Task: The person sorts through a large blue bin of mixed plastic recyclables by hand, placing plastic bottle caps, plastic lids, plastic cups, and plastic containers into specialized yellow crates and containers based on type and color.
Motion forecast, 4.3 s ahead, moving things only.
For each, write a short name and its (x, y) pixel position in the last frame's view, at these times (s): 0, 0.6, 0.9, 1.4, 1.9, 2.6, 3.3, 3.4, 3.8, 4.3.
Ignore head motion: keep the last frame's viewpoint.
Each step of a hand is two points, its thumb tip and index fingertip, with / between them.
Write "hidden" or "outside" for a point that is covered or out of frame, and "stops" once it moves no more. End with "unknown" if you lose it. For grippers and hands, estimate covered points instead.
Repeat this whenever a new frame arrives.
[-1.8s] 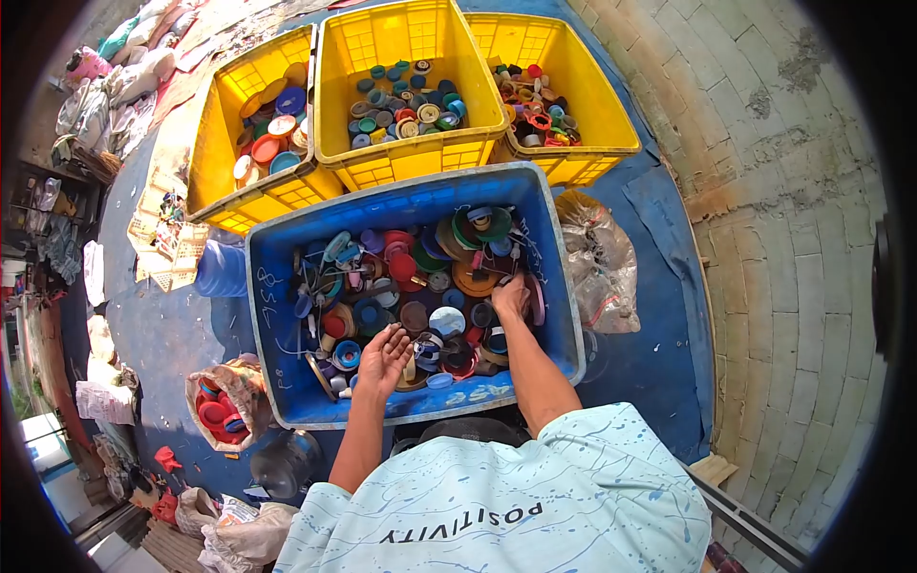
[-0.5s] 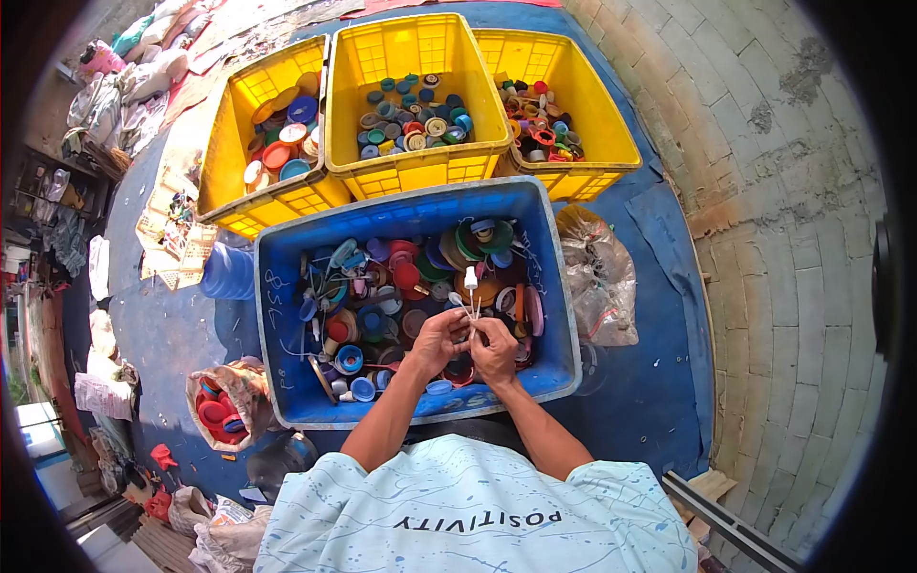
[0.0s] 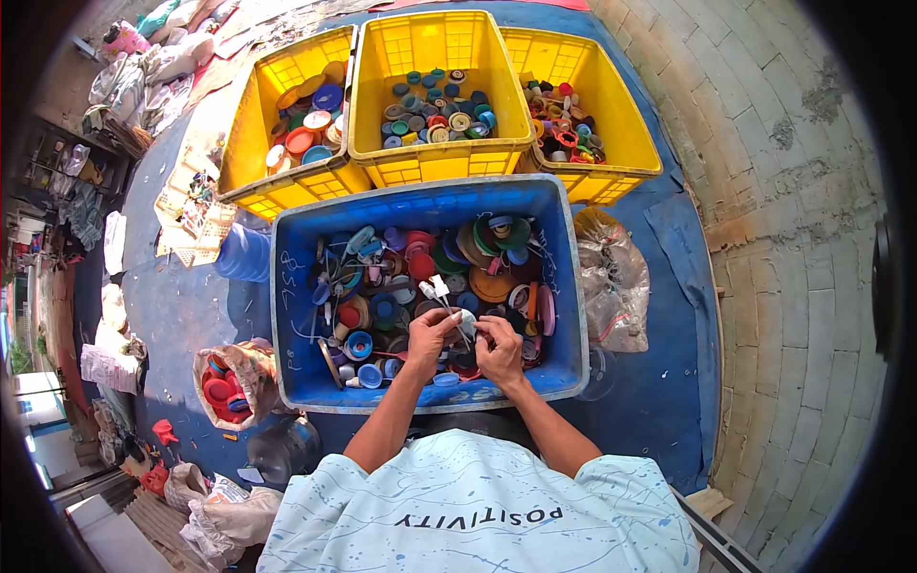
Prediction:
white spray pump with tube: (428, 292) (434, 287) (417, 298) (416, 291) (400, 296) (400, 311) (271, 428) (261, 453) (226, 492) (179, 405)
white spray pump with tube: (440, 288) (446, 289) (430, 297) (429, 287) (413, 288) (416, 305) (277, 419) (264, 440) (231, 463) (186, 380)
gold spray pump with tube: hidden hidden hidden (466, 269) (430, 296) (435, 308) (290, 419) (274, 440) (232, 458) (187, 373)
left hand: (457, 316)/(459, 313) (439, 321)/(436, 317) (429, 328)/(426, 325) (435, 320)/(431, 316) (425, 323)/(421, 320) (429, 347)/(425, 339) (301, 456)/(295, 446) (282, 475)/(277, 466) (245, 498)/(242, 495) (192, 411)/(191, 410)
right hand: (484, 334)/(480, 323) (495, 275)/(496, 281) (491, 271)/(488, 273) (468, 313)/(465, 317) (454, 371)/(450, 360) (435, 345)/(428, 343) (297, 438)/(298, 442) (280, 455)/(281, 457) (243, 466)/(246, 467) (194, 380)/(195, 378)

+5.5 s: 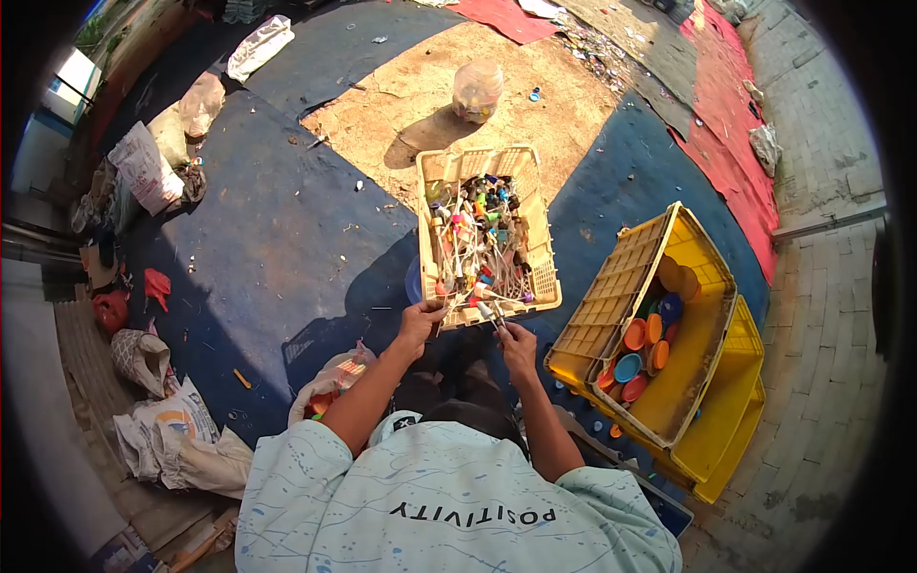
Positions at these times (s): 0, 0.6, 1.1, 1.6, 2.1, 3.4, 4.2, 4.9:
bright blue round cap: (555, 533) (555, 533) (555, 533) (555, 533) (555, 533) (553, 530) (612, 559) (631, 554)
pale blue round cap: (548, 553) (548, 553) (548, 553) (548, 553) (548, 553) (548, 553) (548, 554) (624, 543)
left hand: (446, 307)/(446, 305) (448, 297)/(448, 302) (486, 355)/(473, 369) (535, 443)/(521, 457) outside outside/(566, 572) (552, 548)/(556, 542) (623, 545)/(619, 539)
right hand: (500, 328)/(497, 326) (507, 312)/(516, 308) (517, 414)/(531, 401) (517, 522)/(533, 512) outside (561, 533)/(569, 521) (615, 563)/(614, 557) (637, 556)/(631, 553)

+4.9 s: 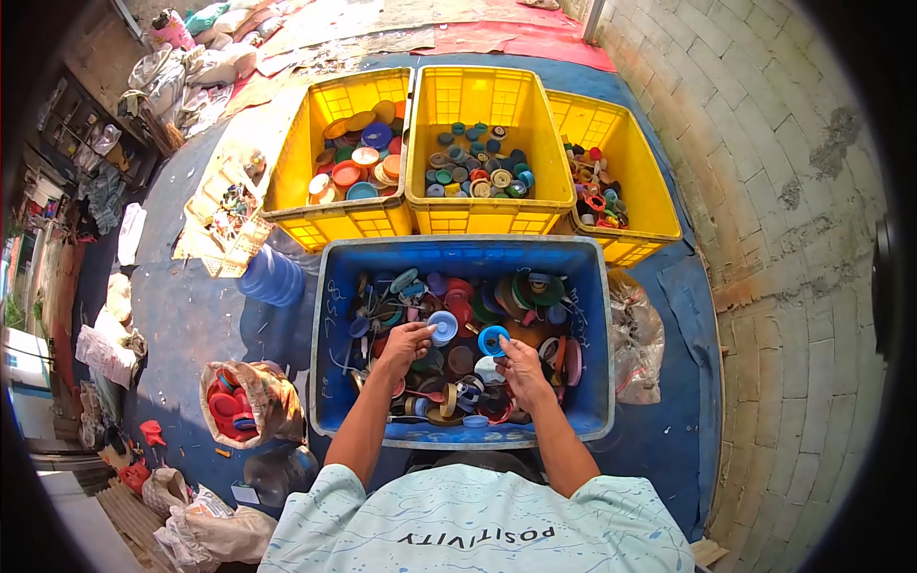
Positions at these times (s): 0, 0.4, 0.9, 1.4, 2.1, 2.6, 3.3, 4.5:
bright blue round cap: (493, 341) (506, 180) hidden hidden hidden hidden hidden hidden
pale blue round cap: (441, 327) (479, 165) hidden hidden hidden hidden hidden hidden
large tan lid with pink loop: (360, 391) (360, 391) (360, 391) (360, 391) (361, 387) (390, 375) (522, 333) (478, 333)
clear round plastic lid: hidden hidden hidden hidden hidden hidden (454, 349) (407, 389)
left hand: (434, 327)/(433, 327) (450, 170)/(454, 169) (344, 340)/(352, 348) (335, 389)/(345, 391) (320, 394)/(328, 394) (333, 388)/(337, 387) (435, 355)/(431, 356) (387, 426)/(385, 423)
right hand: (503, 337)/(499, 341) (534, 192)/(523, 202) (453, 355)/(458, 355) (425, 381)/(430, 377) (357, 403)/(372, 395) (403, 374)/(405, 369) (541, 355)/(539, 348) (499, 375)/(497, 369)

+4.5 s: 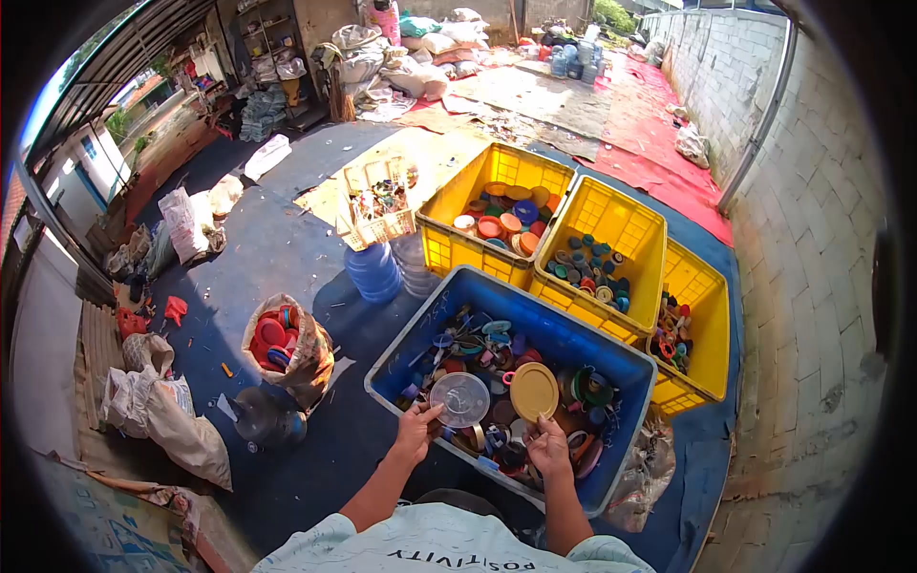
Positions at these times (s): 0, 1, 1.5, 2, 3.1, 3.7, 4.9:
large tan lid with pink loop: (534, 391) (340, 344) (392, 280) (444, 265) (507, 263) (507, 263) hidden
clear round plastic lid: (458, 400) (296, 375) (340, 282) (407, 232) (473, 251) (473, 251) hidden
left hand: (440, 405)/(438, 404) (260, 375)/(262, 373) (312, 268)/(315, 269) (382, 205)/(387, 207) (444, 189)/(446, 198) (407, 209)/(397, 208) (442, 397)/(438, 398)
right hand: (543, 417)/(543, 413) (308, 357)/(315, 353) (362, 274)/(369, 274) (410, 231)/(418, 237) (446, 209)/(449, 211) (393, 222)/(398, 230) (367, 499)/(371, 501)

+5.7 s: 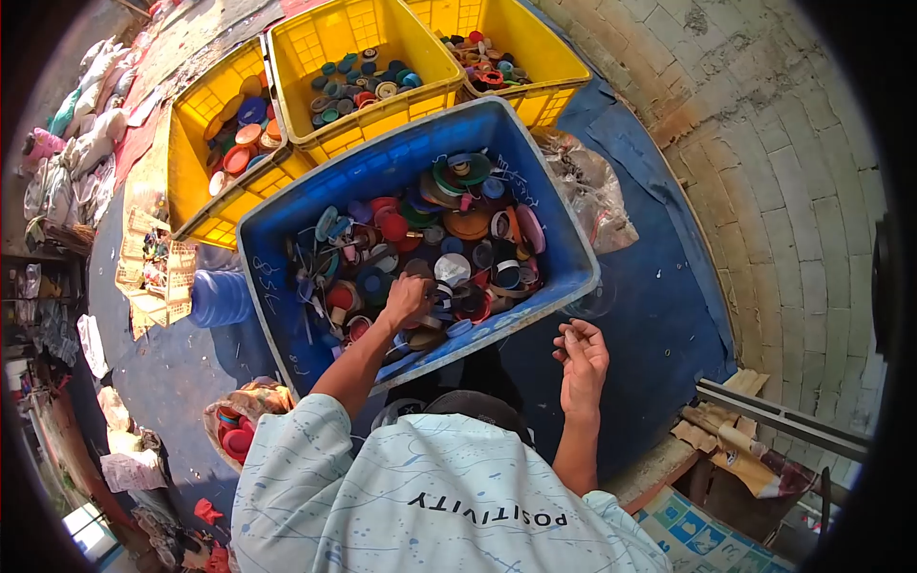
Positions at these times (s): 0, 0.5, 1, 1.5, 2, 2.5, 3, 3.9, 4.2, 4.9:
white cap with dark rim: (440, 297) (434, 284) (371, 292) (347, 319) (379, 265) (335, 74) hidden hidden hidden hidden
white round cap: hidden hidden hidden (423, 284) (434, 242) (395, 53) hidden hidden hidden hidden
yellow-tan deep jar lid: (424, 318) (424, 318) (424, 318) (424, 318) (424, 318) (424, 318) (424, 318) (424, 313) (416, 287) (444, 243)
left hand: (431, 302)/(431, 289) (425, 291)/(422, 282) (367, 306)/(362, 300) (347, 334)/(344, 330) (379, 284)/(377, 280) (309, 103)/(318, 107) (340, 263)/(349, 261) (352, 320)/(356, 317) (393, 318)/(389, 314) (422, 340)/(426, 328)
right hand: (571, 332)/(573, 322) (528, 222)/(524, 212) (430, 259)/(425, 246) (425, 279)/(429, 267) (449, 244)/(447, 242) (431, 72)/(426, 79) (470, 215)/(468, 212) (423, 306)/(423, 289) (422, 276)/(428, 274) (460, 239)/(458, 240)

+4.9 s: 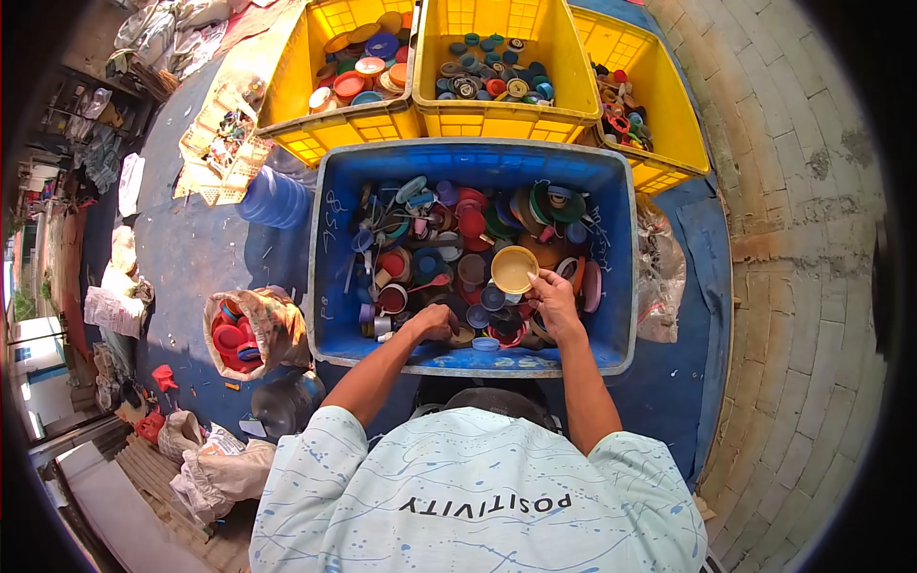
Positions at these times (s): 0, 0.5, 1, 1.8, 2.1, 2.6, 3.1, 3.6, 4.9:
yellow-tan deep jar lid: (514, 269) (513, 283) (525, 283) (386, 355) (258, 378) (189, 337) (185, 204) (254, 134) hidden
olive-brown jar lid: (458, 337) (457, 334) (454, 298) (362, 365) (269, 394) (209, 357) (190, 244) (236, 137) hidden
left hand: (449, 340)/(457, 330) (450, 341)/(456, 330) (421, 289)/(433, 278) (331, 354)/(354, 340) (248, 385)/(260, 374) (194, 357)/(204, 344) (175, 243)/(191, 235) (225, 125)/(240, 122) (287, 160)/(291, 173)
right hand: (531, 274)/(529, 273) (529, 286)/(526, 283) (543, 292)/(536, 289) (410, 364)/(405, 340) (283, 384)/(282, 364) (207, 339)/(209, 331) (197, 215)/(204, 209) (255, 148)/(268, 145) (248, 269)/(266, 264)

